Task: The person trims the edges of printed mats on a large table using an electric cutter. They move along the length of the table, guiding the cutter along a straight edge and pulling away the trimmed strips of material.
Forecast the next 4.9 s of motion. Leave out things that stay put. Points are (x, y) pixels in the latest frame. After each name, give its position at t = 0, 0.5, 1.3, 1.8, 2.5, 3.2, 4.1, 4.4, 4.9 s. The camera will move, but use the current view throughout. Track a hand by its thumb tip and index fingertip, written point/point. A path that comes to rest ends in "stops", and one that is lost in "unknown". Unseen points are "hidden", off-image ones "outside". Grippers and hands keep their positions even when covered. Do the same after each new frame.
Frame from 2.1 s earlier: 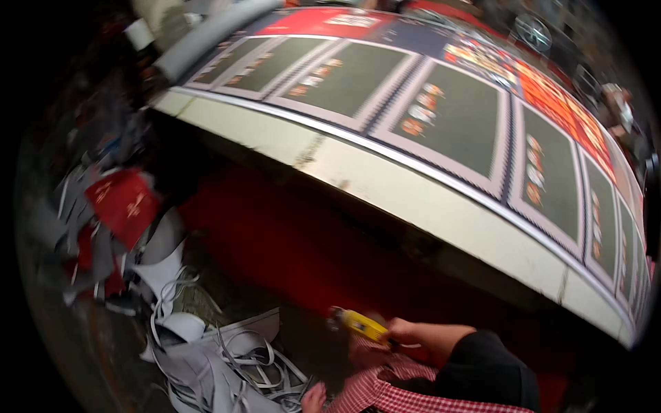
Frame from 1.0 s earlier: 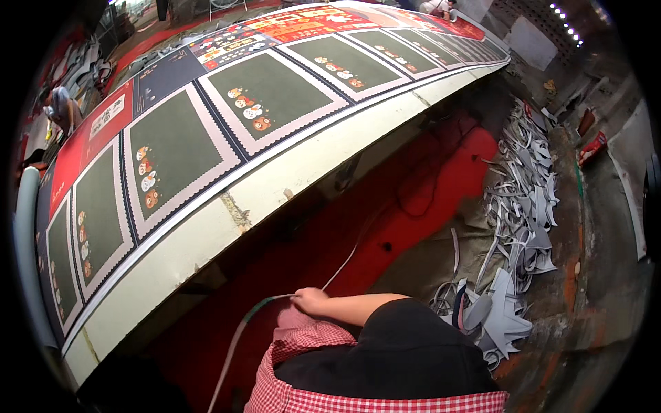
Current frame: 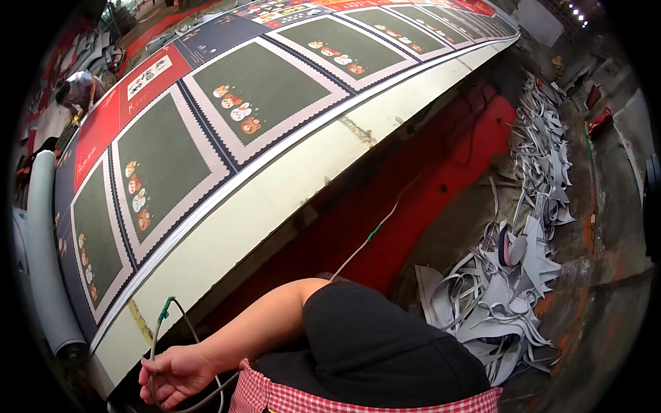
yellow electric cutter: hidden (113, 393) (110, 305) (68, 322) (81, 328) (119, 358) (109, 343) (106, 337) (99, 320)
grey power cord: (161, 320) (150, 310) (123, 348) (113, 364) (114, 375) (125, 392) (133, 397) (131, 392) (124, 372)
left hand: (157, 389)/(158, 377) (126, 404)/(118, 390) (119, 329)/(124, 320) (141, 356)/(144, 352) (116, 383)/(119, 382) (120, 397)/(123, 398) (128, 403)/(131, 402) (128, 401)/(131, 400) (126, 393)/(129, 393)
right hand: (141, 355)/(146, 377) (204, 354)/(210, 345) (123, 343)/(123, 331) (78, 350)/(75, 337) (91, 356)/(90, 341) (124, 376)/(126, 371) (113, 362)/(116, 357) (110, 355)/(113, 349) (103, 338)/(107, 334)

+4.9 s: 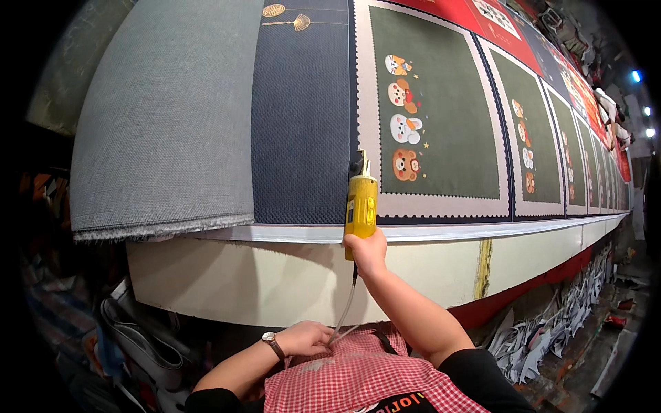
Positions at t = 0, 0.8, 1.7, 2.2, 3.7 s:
yellow electric cutter: (362, 202) (362, 142) (359, 89) (358, 66) (360, 5)
grey power cord: (345, 310) (361, 272) (381, 223) (370, 158) (362, 45)
left hand: (326, 351)/(332, 349) (288, 160)/(273, 142) (281, 159)/(263, 144) (281, 162)/(262, 146) (282, 177)/(261, 159)
right hand: (345, 239)/(353, 232) (346, 176)/(356, 170) (344, 114)/(354, 114) (345, 88)/(351, 89) (350, 19)/(356, 19)

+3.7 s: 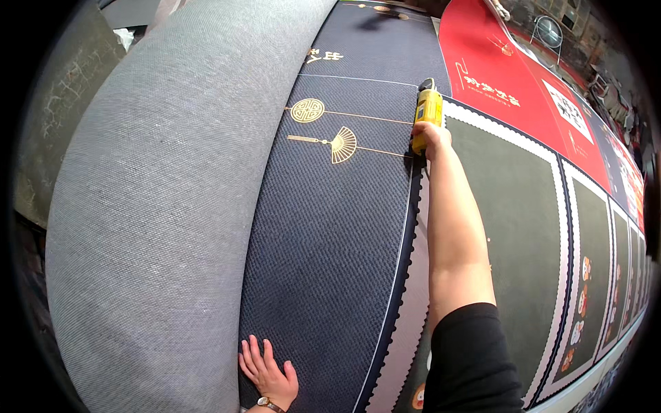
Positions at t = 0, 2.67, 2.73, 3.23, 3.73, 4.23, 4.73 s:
yellow electric cutter: (429, 109) outside outside outside outside outside outside
grey power cord: (424, 173) outside outside outside outside outside outside
navy printed mat end of the grey-backed roll: (325, 232) (329, 253) (330, 254) (327, 265) (323, 275) (319, 295) (319, 310)
left hand: (287, 366)/(264, 342) (283, 402)/(275, 389) (283, 402)/(274, 385) (282, 402)/(276, 386) (282, 403)/(276, 387) (282, 407)/(279, 403) outside
right hand: (413, 132)/(421, 130) outside outside outside outside outside outside

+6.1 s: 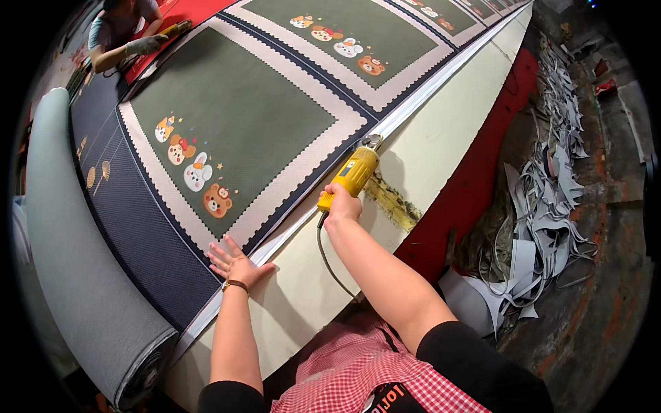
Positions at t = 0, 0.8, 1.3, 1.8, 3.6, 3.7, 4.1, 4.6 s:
yellow electric cutter: (354, 171) (393, 136) (410, 114) (428, 97) (470, 59) (469, 58) (475, 52) (483, 47)
grey power cord: (327, 266) (366, 226) (386, 197) (411, 169) (467, 98) (467, 97) (474, 87) (483, 77)
left hand: (274, 269)/(221, 236) (267, 274)/(218, 241) (341, 158)/(314, 153) (331, 162)/(308, 154) (415, 82)/(402, 72) (413, 83)/(400, 73) (409, 87)/(397, 75) (402, 92)/(391, 81)
right hand: (330, 187)/(335, 188) (369, 144)/(374, 150) (389, 121)/(392, 127) (412, 105)/(415, 108) (459, 59)/(459, 66) (460, 58)/(460, 64) (467, 52)/(467, 58) (475, 46)/(475, 52)

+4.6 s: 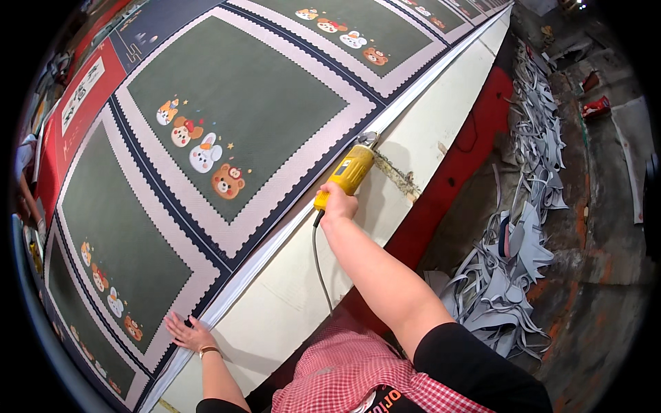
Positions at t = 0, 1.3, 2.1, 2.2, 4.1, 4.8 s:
yellow electric cutter: (350, 170) (409, 106) (432, 80) (434, 80) (466, 46) (475, 40)
grey power cord: (318, 268) (390, 179) (422, 138) (423, 137) (466, 75) (476, 60)
left hand: (188, 318)/(170, 313) (301, 186)/(279, 177) (289, 199)/(270, 188) (287, 200)/(270, 190) (401, 57)/(390, 55) (435, 50)/(426, 41)
right hand: (322, 184)/(331, 187) (391, 111)/(393, 119) (419, 86)/(422, 89) (421, 85)/(423, 88) (459, 47)/(460, 51) (469, 38)/(468, 43)

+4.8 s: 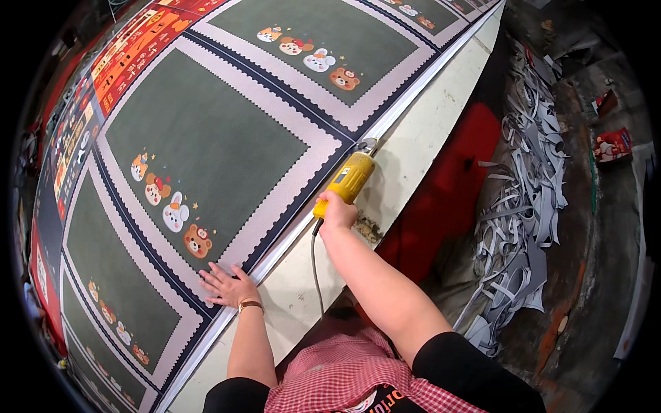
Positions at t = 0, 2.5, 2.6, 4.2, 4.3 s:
yellow electric cutter: (350, 178) (445, 65) (447, 63) (470, 40) (470, 40)
grey power cord: (315, 272) (424, 121) (427, 117) (458, 68) (459, 67)
left hand: (231, 268)/(208, 264) (331, 141)/(312, 129) (330, 142)/(311, 130) (401, 64)/(389, 56) (400, 64)/(388, 56)
right hand: (321, 193)/(329, 196) (434, 69)/(435, 73) (436, 67)/(438, 71) (462, 41)/(462, 44) (462, 41)/(463, 44)

